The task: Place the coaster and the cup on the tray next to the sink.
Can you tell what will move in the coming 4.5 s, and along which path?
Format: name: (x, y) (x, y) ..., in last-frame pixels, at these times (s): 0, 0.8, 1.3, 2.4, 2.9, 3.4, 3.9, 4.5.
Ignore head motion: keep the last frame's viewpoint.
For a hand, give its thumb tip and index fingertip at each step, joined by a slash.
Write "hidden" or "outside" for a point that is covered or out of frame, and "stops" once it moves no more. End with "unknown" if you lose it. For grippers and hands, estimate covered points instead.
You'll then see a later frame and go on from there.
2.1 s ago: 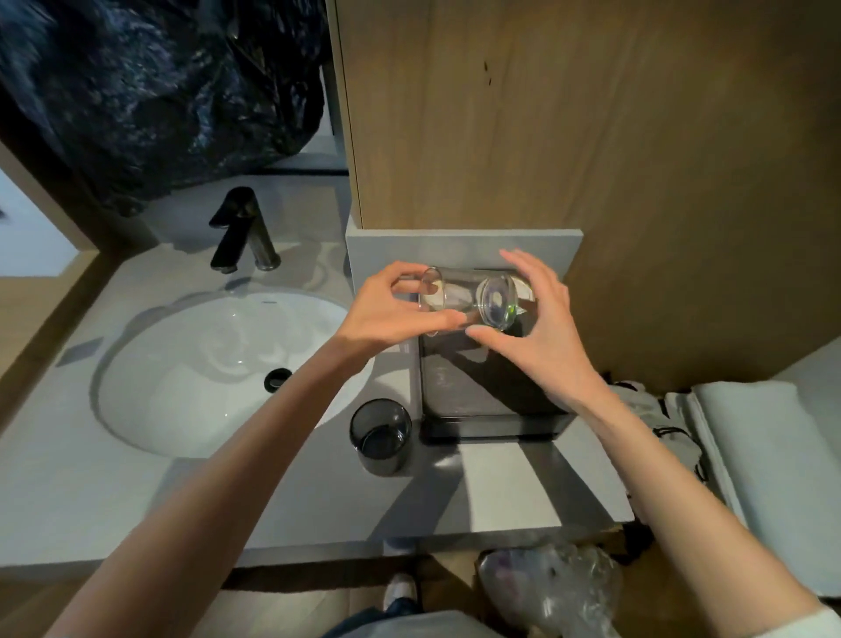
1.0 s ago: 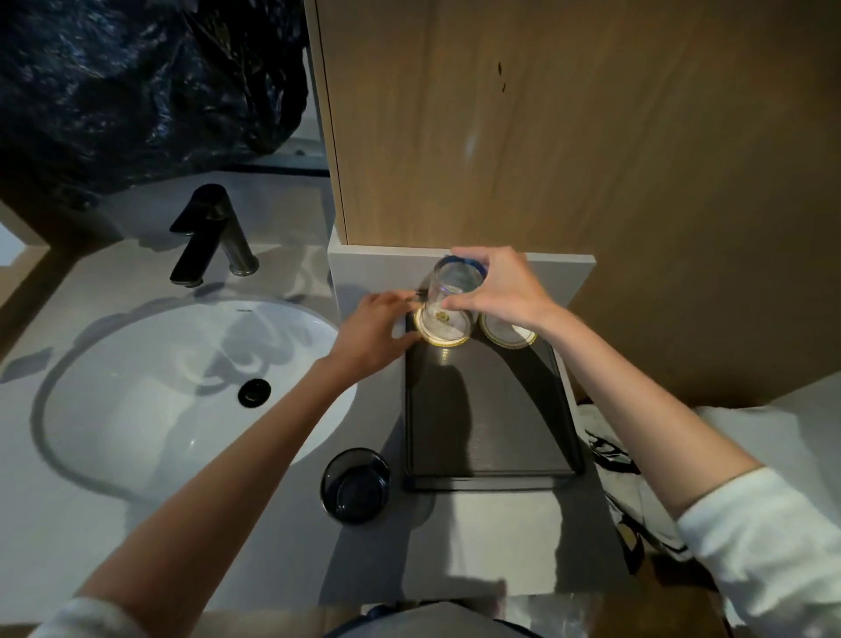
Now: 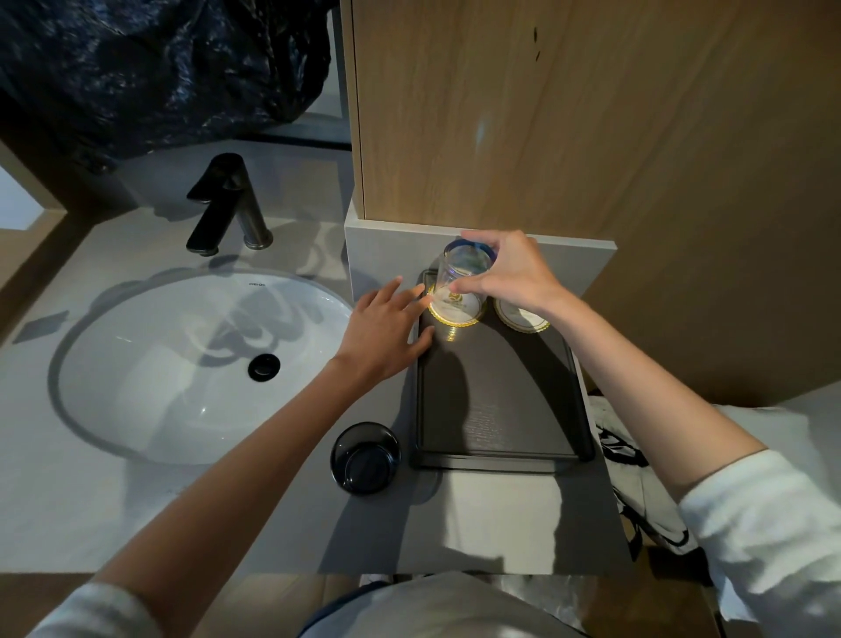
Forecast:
smoky dark glass cup: (365, 458) (365, 458) (365, 458) (369, 443) (426, 361) (553, 322) (554, 285) (529, 288)
left hand: (432, 326)/(427, 292) (428, 333)/(422, 309) (428, 332)/(424, 310) (386, 492)/(371, 410) (443, 432)/(412, 330) (518, 407)/(492, 302) (540, 380)/(536, 327) (537, 371)/(526, 316)
right hand: (446, 290)/(460, 236) (442, 287)/(458, 234) (441, 290)/(457, 235) (425, 390)/(415, 364) (471, 353)/(433, 355) (598, 296)/(578, 300) (554, 272)/(574, 235) (518, 284)/(532, 235)

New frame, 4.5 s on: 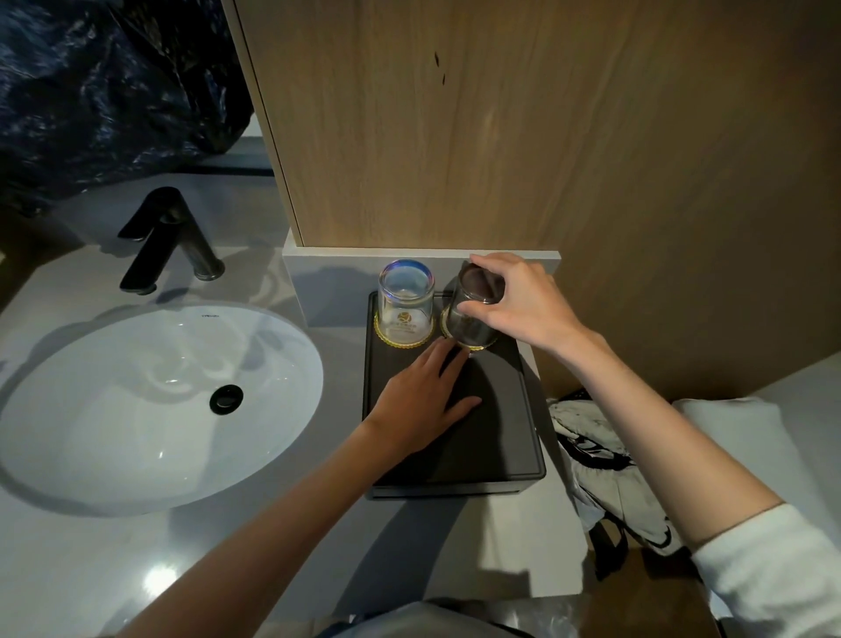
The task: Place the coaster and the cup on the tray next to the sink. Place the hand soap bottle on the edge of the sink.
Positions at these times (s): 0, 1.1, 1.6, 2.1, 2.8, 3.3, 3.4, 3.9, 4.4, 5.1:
smoky dark glass cup: (474, 305) (472, 305) (472, 305) (473, 305) (476, 308) (493, 306) stops
left hand: (482, 391)/(470, 334) (475, 385)/(467, 339) (475, 386)/(466, 342) (475, 387)/(467, 340) (434, 361)/(436, 327) (237, 433)/(230, 386) (162, 465)/(155, 417) outside outside outside
right hand: (457, 304)/(470, 252) (456, 308)/(471, 258) (456, 309)/(469, 258) (456, 309)/(468, 258) (478, 294)/(469, 268) (322, 406)/(310, 378) (255, 438)/(237, 412) outside outside outside

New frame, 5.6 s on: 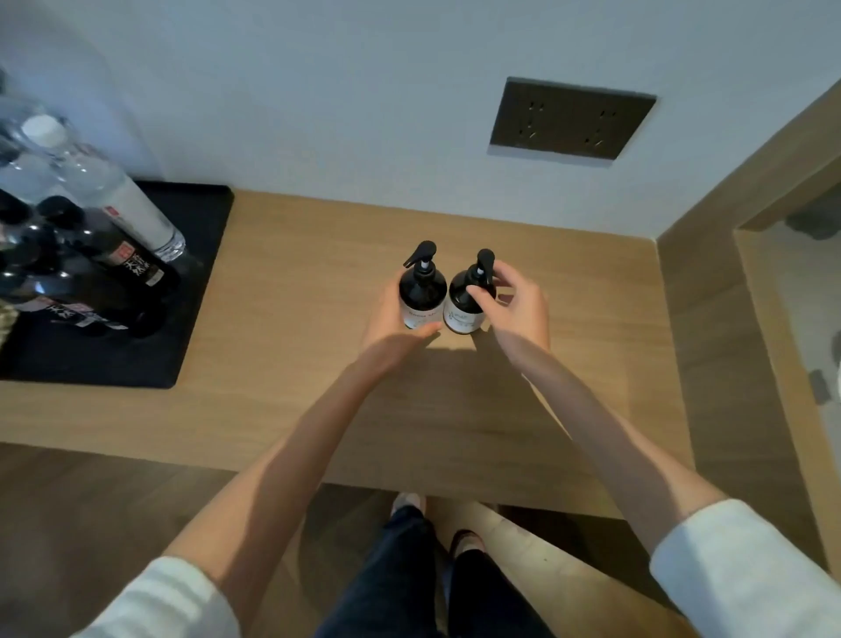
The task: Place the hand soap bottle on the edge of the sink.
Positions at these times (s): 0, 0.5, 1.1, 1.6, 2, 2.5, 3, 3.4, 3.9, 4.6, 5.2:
dark pump soap bottle with white label: (422, 295) (420, 298) (534, 413) outside outside outside outside outside outside outside outside
left hand: (444, 330)/(420, 275) (441, 331)/(421, 286) (580, 486)/(556, 392) outside outside outside outside outside outside outside outside
right hand: (471, 288)/(482, 262) (489, 306)/(505, 287) (604, 440)/(607, 397) outside outside outside outside outside outside outside outside

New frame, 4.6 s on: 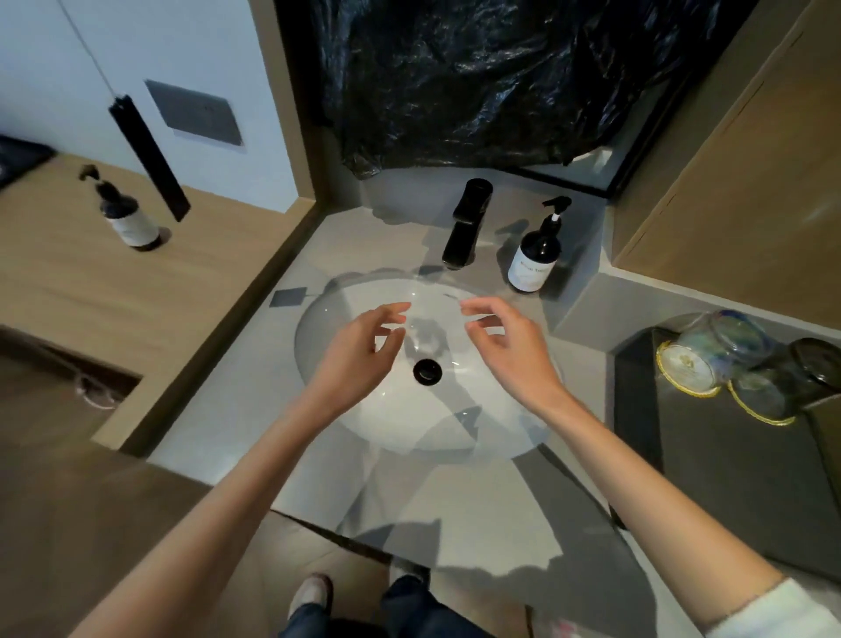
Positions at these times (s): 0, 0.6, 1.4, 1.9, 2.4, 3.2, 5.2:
dark pump soap bottle with white label: (130, 221) (130, 221) (130, 221) (132, 230) (126, 235) (75, 320) (345, 227)
left hand: (400, 329)/(409, 302) outside outside (64, 229)/(76, 209) (51, 219)/(74, 197) outside unknown
right hand: (471, 322)/(459, 304) (92, 356)/(83, 336) (23, 216)/(43, 203) (69, 190)/(87, 179) (52, 189)/(58, 182) outside (324, 185)/(330, 178)

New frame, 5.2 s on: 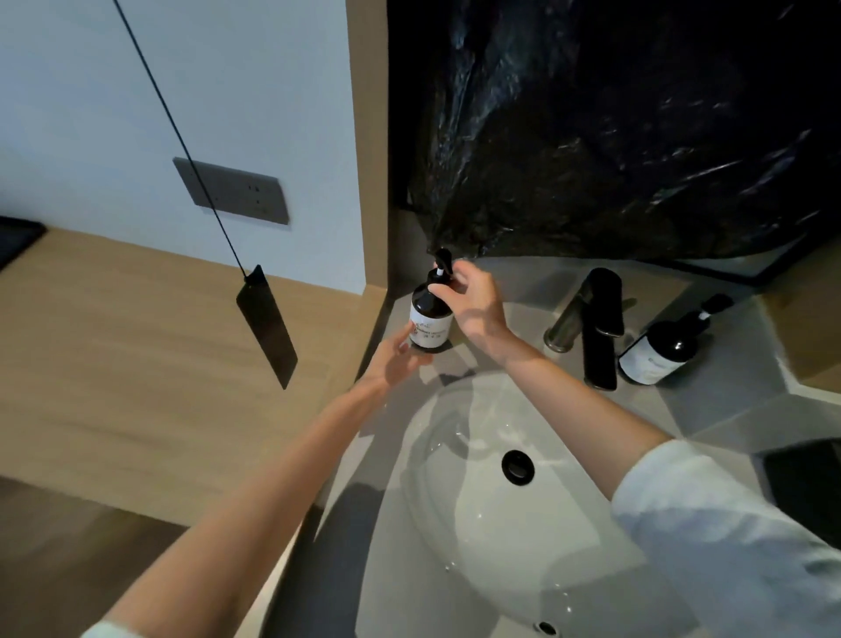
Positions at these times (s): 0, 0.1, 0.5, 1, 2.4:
right hand: (433, 288)/(436, 276) (430, 286)/(433, 270) (429, 291)/(437, 270) (426, 288)/(433, 268) (456, 304)/(454, 281)

